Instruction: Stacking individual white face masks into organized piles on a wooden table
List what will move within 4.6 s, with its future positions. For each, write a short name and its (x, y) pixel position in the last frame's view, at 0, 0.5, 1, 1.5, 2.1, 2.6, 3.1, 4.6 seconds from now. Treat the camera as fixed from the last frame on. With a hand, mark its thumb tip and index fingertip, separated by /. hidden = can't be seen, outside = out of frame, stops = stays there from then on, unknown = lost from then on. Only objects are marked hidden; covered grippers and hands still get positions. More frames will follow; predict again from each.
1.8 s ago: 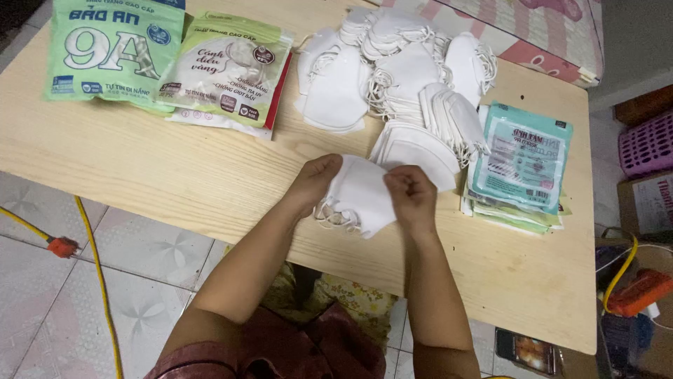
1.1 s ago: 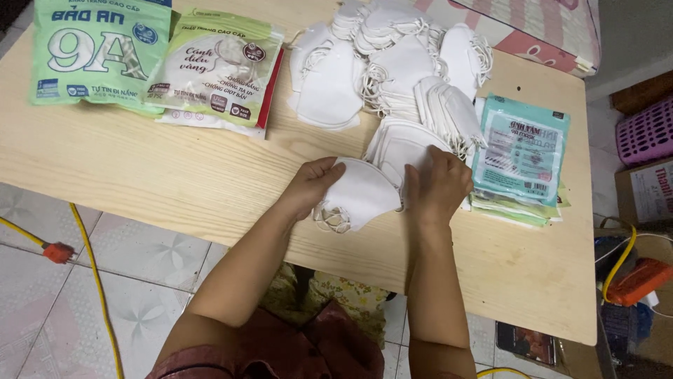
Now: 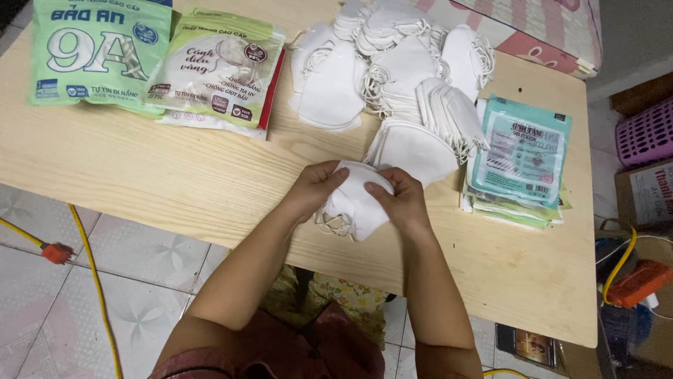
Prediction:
white face mask: (419, 152) (410, 156) (412, 176) (357, 189) hidden hidden hidden hidden
white face mask: hidden hidden hidden (418, 153) (409, 157) (387, 182) (357, 190) hidden
white face mask: hidden hidden hidden hidden hidden hidden (417, 151) (449, 178)
left hand: (349, 171)/(358, 168) (346, 167)/(355, 166) stops
right hand: (364, 185)/(372, 178) (422, 164)/(452, 145) (439, 164)/(446, 161) (382, 175)/(385, 172) (429, 161)/(444, 157) (418, 166)/(426, 167) (387, 174)/(392, 172) (497, 178)/(496, 177)

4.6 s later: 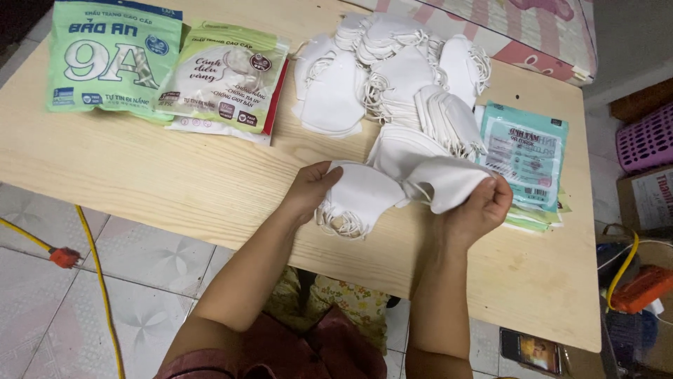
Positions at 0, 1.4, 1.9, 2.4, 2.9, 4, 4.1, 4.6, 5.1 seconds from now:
white face mask: hidden (406, 159) (405, 157) (444, 155) (360, 192) hidden hidden hidden hidden
white face mask: hidden hidden hidden hidden (409, 155) (398, 183) (372, 191) (377, 183) (357, 193)
left hand: (342, 169)/(347, 167) (348, 174)/(351, 168) (346, 175)/(351, 169) (347, 176)/(351, 170) (347, 172)/(351, 170) (345, 177)/(354, 172) (343, 167)/(352, 173) (330, 152)/(351, 171) (345, 171)/(349, 174)
right hand: (492, 180)/(492, 179) (417, 174)/(429, 167) (415, 176)/(426, 169) (468, 175)/(479, 180) (384, 186)/(389, 179) (431, 170)/(440, 164) (409, 177)/(415, 170) (418, 178)/(422, 176) (388, 181)/(390, 178)

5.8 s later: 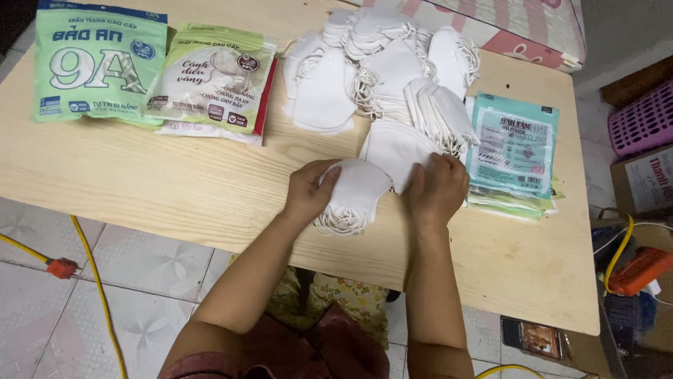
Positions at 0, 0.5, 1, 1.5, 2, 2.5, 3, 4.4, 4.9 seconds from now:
white face mask: (400, 152) (398, 154) (363, 183) (356, 186) hidden hidden hidden hidden hidden
white face mask: hidden hidden (403, 146) (403, 146) (397, 151) (366, 183) hidden hidden hidden
white face mask: hidden hidden hidden hidden hidden hidden hidden (402, 151) (427, 156)
left hand: (338, 170)/(342, 164) (333, 168)/(340, 162) (319, 160)/(332, 164) (328, 165)/(337, 165) (329, 165)/(339, 164) (323, 159)/(337, 165) (332, 167)/(339, 158) (341, 169)/(343, 169) (340, 169)/(343, 169)
right hand: (419, 166)/(435, 156) (421, 163)/(431, 162) (393, 178)/(398, 175) (396, 169)/(402, 170) (424, 155)/(428, 152) (398, 174)/(400, 169) (403, 167)/(430, 150) (421, 163)/(433, 158) (465, 168)/(469, 166)

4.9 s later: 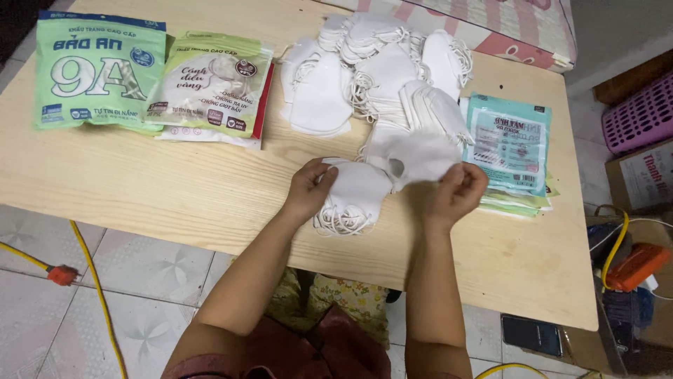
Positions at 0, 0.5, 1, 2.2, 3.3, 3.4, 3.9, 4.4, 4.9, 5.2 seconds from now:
white face mask: (423, 156) (357, 188) hidden hidden hidden hidden hidden hidden hidden hidden
white face mask: hidden hidden hidden (398, 152) (361, 189) hidden hidden hidden hidden hidden
white face mask: hidden hidden hidden hidden (398, 148) (398, 148) (394, 150) (403, 175) (363, 189) hidden
left hand: (337, 170)/(340, 171) (341, 172)/(343, 171) (338, 179)/(346, 174) (344, 179)/(345, 177) (340, 177)/(343, 174) (341, 178)/(343, 172) (339, 184)/(347, 177) (341, 177)/(347, 179) stops
right hand: (460, 167)/(464, 165) (386, 177)/(386, 172) (413, 166)/(424, 161) (412, 172)/(431, 154) (396, 170)/(400, 166) (411, 164)/(421, 158) (420, 166)/(424, 163) (433, 166)/(438, 167) (412, 166)/(420, 162) (409, 167)/(425, 158)

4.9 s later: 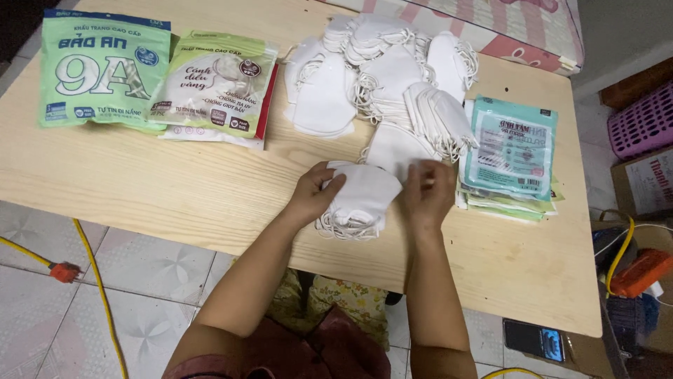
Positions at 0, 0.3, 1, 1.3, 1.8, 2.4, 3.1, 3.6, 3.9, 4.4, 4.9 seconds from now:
white face mask: (399, 148) (395, 151) (368, 189) (362, 190) hidden hidden hidden hidden hidden hidden hidden
white face mask: hidden hidden (400, 147) (400, 147) (393, 150) (382, 184) (366, 192) hidden hidden hidden hidden
white face mask: hidden hidden hidden hidden hidden (393, 141) (389, 151) (424, 164) (366, 187) (367, 183) hidden
left hand: (343, 177)/(349, 178) (344, 178)/(347, 178) (339, 172)/(347, 170) (344, 176)/(350, 172) (343, 179)/(346, 160) (346, 179)/(352, 178) (346, 179)/(349, 174) (342, 174)/(347, 176) (333, 167)/(347, 172) (338, 170)/(348, 174) (344, 182)/(346, 173)
right hand: (415, 166)/(423, 163) (412, 168)/(428, 158) (396, 180)/(399, 177) (397, 173)/(403, 170) (415, 166)/(423, 160) (429, 167)/(433, 166) (407, 168)/(424, 155) (463, 170)/(468, 169) (401, 174)/(402, 170) (414, 171)/(414, 167) (384, 177)/(383, 174)

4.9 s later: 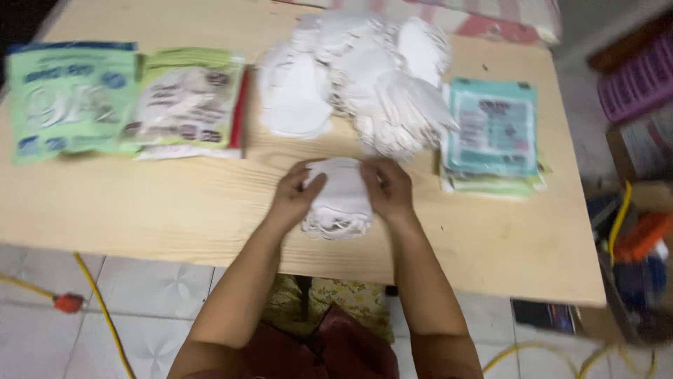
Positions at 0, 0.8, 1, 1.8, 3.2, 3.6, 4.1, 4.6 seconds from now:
stack of white face masks: (340, 196) (315, 172) (332, 183) (337, 195) (341, 197) (340, 200) stops
bundle of white face masks: hidden (380, 156) (395, 152) stops
white face mask: hidden hidden hidden hidden (399, 169) (348, 198) hidden hidden
left hand: (325, 177)/(327, 168) (301, 162)/(305, 146) (319, 170)/(316, 161) (325, 176)/(325, 174) (325, 177)/(331, 170) (318, 170)/(330, 170) (330, 178)/(335, 172) (329, 179)/(334, 173)
right hand: (365, 169)/(364, 165) (381, 170)/(401, 140) (398, 163)/(429, 134) (430, 168)/(430, 161) (437, 165)/(443, 164) (368, 181)/(373, 173) (397, 170)/(412, 155) (397, 170)/(412, 162)

